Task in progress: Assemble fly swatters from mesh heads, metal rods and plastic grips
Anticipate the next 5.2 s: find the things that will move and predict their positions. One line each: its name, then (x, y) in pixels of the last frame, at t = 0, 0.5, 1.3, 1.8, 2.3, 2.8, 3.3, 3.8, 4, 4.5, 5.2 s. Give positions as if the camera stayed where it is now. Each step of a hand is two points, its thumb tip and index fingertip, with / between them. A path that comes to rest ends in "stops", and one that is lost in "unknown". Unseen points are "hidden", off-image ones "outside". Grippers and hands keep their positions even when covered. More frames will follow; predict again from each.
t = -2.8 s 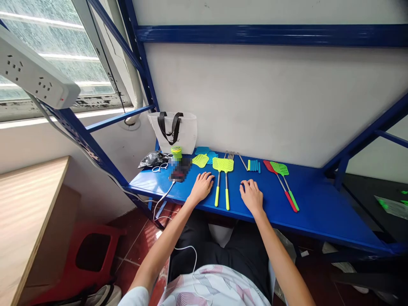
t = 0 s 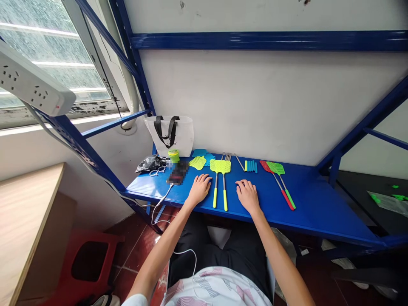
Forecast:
pair of yellow fly swatters: (220, 181) (220, 181) (220, 181) (220, 181) (221, 179) (235, 166) (287, 176) (288, 183) stops
left hand: (210, 182)/(212, 178) (210, 183)/(213, 178) (210, 183)/(212, 178) (210, 183)/(213, 178) (218, 189)/(221, 186) (218, 184)/(221, 179) (214, 184)/(216, 181) stops
right hand: (239, 186)/(235, 183) (239, 186)/(234, 183) (238, 186)/(235, 183) (237, 185)/(233, 183) (222, 198)/(216, 186) (238, 185)/(235, 174) (291, 190)/(290, 182) (293, 188)/(293, 184) (290, 183)/(288, 178) (243, 183)/(245, 174) (230, 170)/(230, 165)

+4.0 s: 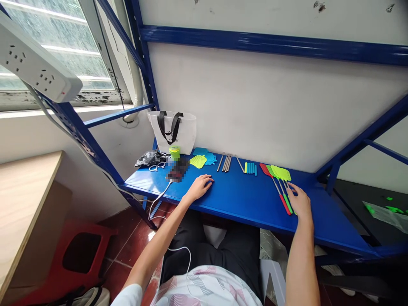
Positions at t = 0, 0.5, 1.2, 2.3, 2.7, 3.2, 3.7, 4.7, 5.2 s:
yellow mesh head: (198, 161) (198, 161) (198, 161) (198, 164) (193, 175) (195, 167) (193, 168) (210, 184) (205, 183)
metal rod: (240, 164) (240, 164) hidden (230, 174) (230, 175) (231, 175) (231, 175) (232, 176) (233, 179)
yellow plastic grip: (245, 167) (245, 167) (239, 164) (235, 164) stops
left hand: (211, 183)/(214, 182) (212, 183)/(216, 180) (211, 183)/(216, 180) (209, 163)/(204, 160) (209, 175)/(201, 170) (211, 164)/(202, 160) (206, 163)/(198, 157) (217, 197)/(218, 180) (206, 192)/(206, 181)
right hand: (288, 188)/(287, 183) (242, 185)/(244, 176) (230, 170)/(229, 165) (222, 193)/(225, 183) (222, 192)/(225, 183) (222, 193)/(225, 183) (222, 192)/(225, 183) (226, 192)/(225, 184) (222, 195)/(217, 188)

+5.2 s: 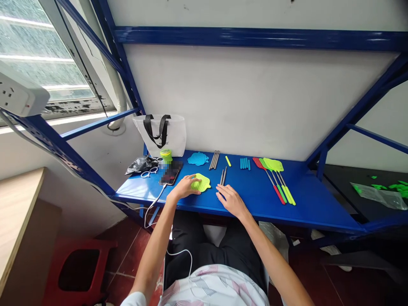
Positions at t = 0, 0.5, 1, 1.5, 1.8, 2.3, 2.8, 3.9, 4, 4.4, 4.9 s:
yellow mesh head: (200, 183) (198, 179) (198, 180) (197, 177) (198, 179) (194, 177) stops
metal rod: (222, 178) (210, 182) (210, 182) (210, 182) (210, 182) (212, 178) (218, 180) (217, 183) (217, 183) (210, 178) (202, 176)
metal rod: (225, 176) (214, 178) (214, 178) (214, 178) (214, 178) (215, 175) (221, 177) (222, 179) (224, 179) (211, 176) (211, 176)
yellow plastic grip: (228, 161) (228, 161) (238, 163) (233, 173) (232, 178) (233, 175) (234, 176) (234, 176) (234, 176) (234, 181) (228, 184)
blue plastic grip: hidden hidden (237, 163) (234, 172) (234, 177) (234, 175) (236, 176) (240, 175) (240, 175) (235, 179) (235, 179)
left hand: (202, 192)/(201, 181) (202, 187)/(202, 178) (204, 189)/(204, 180) (203, 186)/(201, 175) (202, 186)/(203, 179) (214, 188)/(216, 182) (221, 190)/(222, 184) (217, 186)/(213, 192) (216, 186)/(212, 190) (212, 182)/(215, 176) (206, 173)/(205, 170)
right hand: (217, 193)/(213, 187) (226, 169)/(225, 164) (231, 167)/(236, 164) (231, 181)/(230, 177) (231, 187)/(228, 182) (230, 186)/(230, 179) (231, 185)/(231, 178) (233, 183)/(234, 175) (233, 183)/(233, 176) (234, 183)/(230, 182) (231, 184)/(229, 180)

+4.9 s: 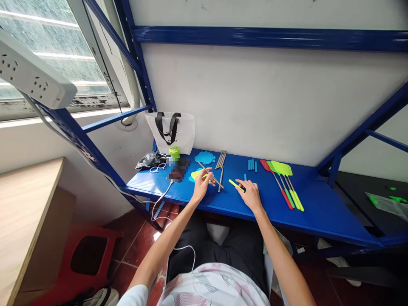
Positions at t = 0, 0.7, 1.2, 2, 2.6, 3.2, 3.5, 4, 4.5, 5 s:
metal rod: (210, 174) (207, 172) (214, 175) (235, 176) (222, 171) stops
metal rod: (221, 178) (221, 178) (221, 178) (224, 178) (210, 163) (202, 172) (203, 172) (211, 175) (215, 172) (233, 175)
yellow plastic grip: (235, 184) (230, 185) (228, 187) (235, 192) (220, 187) hidden hidden hidden hidden (218, 181)
blue plastic grip: (245, 178) (245, 178) (245, 178) (245, 178) (252, 181) (225, 180) (228, 182) (228, 190) (227, 190) (235, 189)
left hand: (213, 172)/(212, 169) (208, 169)/(207, 171) (220, 178)/(222, 181) (215, 181)/(214, 184) (207, 170)/(209, 173) (213, 172)/(211, 175) (212, 172)/(210, 175) (224, 185)/(226, 189) (219, 178)/(221, 184) (216, 182)/(216, 181)
right hand: (237, 185)/(235, 181) (234, 187)/(230, 185) (231, 189)/(228, 186) (235, 186)/(230, 186) (251, 181)/(253, 185) (231, 186)/(229, 186) (231, 185)/(229, 185) (225, 192)/(224, 190) (224, 193)/(227, 199) (231, 187)/(235, 196)

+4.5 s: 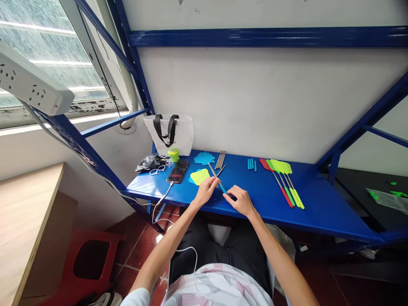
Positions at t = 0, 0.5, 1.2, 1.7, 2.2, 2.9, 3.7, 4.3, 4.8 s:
yellow mesh head: (200, 177) (200, 177) (200, 177) (202, 175) (203, 175) (205, 175) (205, 175) (208, 179) (210, 178)
metal rod: (214, 173) (232, 174) (225, 174) stops
yellow plastic grip: hidden (217, 181) (219, 191) (219, 191) (219, 191) (219, 191) (219, 191) (219, 191) (227, 193)
blue plastic grip: (224, 190) (232, 189) (223, 190) stops
left hand: (218, 178)/(220, 184) (216, 182)/(216, 181) (216, 182)/(218, 182) (210, 179)/(212, 177) (215, 183)/(214, 178) (216, 184)/(215, 178) (216, 184)/(215, 178) (218, 185)/(218, 182) (216, 183)/(209, 169)
right hand: (224, 193)/(227, 199) (231, 187)/(235, 196) (232, 187)/(233, 194) (236, 186)/(234, 189) (236, 186)/(234, 189) (236, 186)/(233, 185) (235, 187)/(233, 182) (234, 187)/(229, 183) (226, 191)/(225, 192)

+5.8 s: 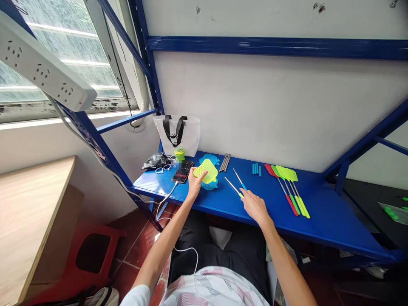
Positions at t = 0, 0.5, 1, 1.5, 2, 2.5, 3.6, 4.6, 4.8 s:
yellow mesh head: (206, 171) (205, 170) (206, 169) (207, 171) (209, 171) (212, 174) (212, 169) (210, 163) (212, 163)
yellow plastic grip: (242, 196) (253, 213) (251, 212) (249, 209) (250, 210) hidden (246, 212) (242, 209) (240, 207)
left hand: (207, 170)/(200, 171) (203, 170)/(201, 166) (204, 169)/(200, 162) (206, 170)/(202, 162) (208, 171)/(205, 163) (212, 174)/(210, 166) (226, 182)/(228, 184) (223, 176)/(226, 180) (221, 175)/(223, 179)
right hand: (243, 197)/(238, 191) (244, 200)/(246, 204) (233, 195)/(236, 200) (234, 196)/(232, 198) (233, 197)/(233, 199) (233, 195)/(232, 197) (229, 192)/(227, 193) (227, 191)/(226, 197) (230, 191)/(231, 199)

